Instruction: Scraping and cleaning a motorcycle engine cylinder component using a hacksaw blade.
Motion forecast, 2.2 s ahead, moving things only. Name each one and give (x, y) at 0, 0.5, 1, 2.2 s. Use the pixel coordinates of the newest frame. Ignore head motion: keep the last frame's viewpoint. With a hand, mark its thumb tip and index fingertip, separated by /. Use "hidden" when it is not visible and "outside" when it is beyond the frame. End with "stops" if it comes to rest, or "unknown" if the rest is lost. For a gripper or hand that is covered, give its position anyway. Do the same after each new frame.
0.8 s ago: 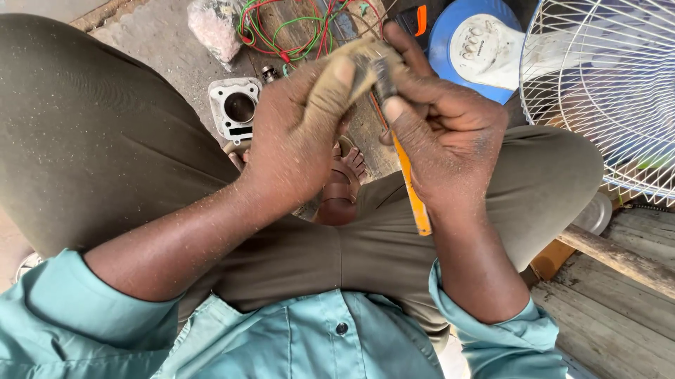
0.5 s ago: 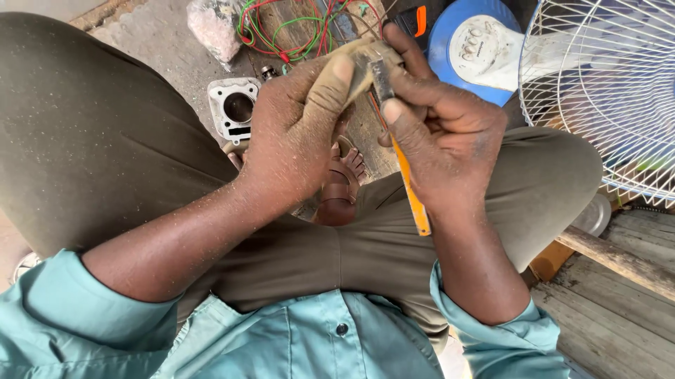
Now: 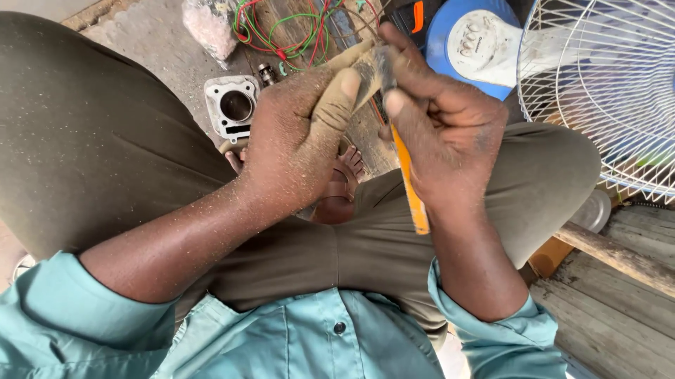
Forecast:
orange hacksaw blade: (401, 143) (402, 142) (405, 137) (377, 120)
small dusty metal engine part: (365, 74) (369, 77) (373, 75) (341, 68)
left hand: (361, 80)/(366, 59) (361, 86)/(369, 49) (372, 90)/(373, 54) (327, 57)/(353, 77)
right hand: (391, 95)/(388, 76) (395, 95)/(395, 67) (389, 96)/(391, 65) (365, 73)/(367, 40)

